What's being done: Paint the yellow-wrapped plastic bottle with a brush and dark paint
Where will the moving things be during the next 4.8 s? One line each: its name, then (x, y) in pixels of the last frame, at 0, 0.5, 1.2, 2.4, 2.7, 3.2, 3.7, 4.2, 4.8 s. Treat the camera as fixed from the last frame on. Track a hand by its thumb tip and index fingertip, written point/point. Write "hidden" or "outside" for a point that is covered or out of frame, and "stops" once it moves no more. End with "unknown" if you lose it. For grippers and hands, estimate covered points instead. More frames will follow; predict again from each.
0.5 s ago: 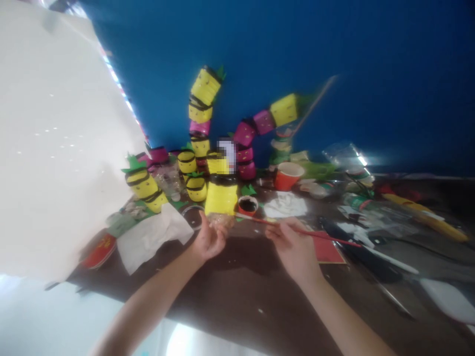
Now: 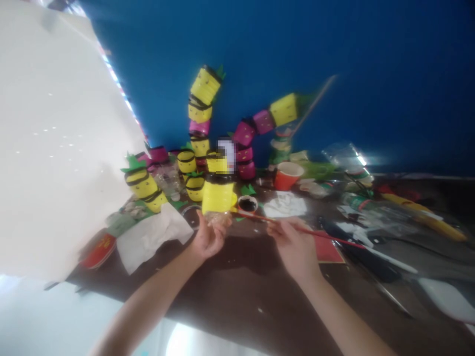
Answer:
long red paintbrush: (298, 228) (298, 227) (294, 230) (300, 233) (303, 234) (302, 237) (302, 238) (307, 239) (304, 235)
left hand: (200, 212)/(223, 210) (202, 211)/(223, 211) (204, 211)/(222, 210) (208, 206)/(222, 203) (208, 206)/(223, 204) (207, 206)/(225, 205) (211, 207)/(223, 204) (212, 207)/(223, 204) (205, 207)/(218, 202)

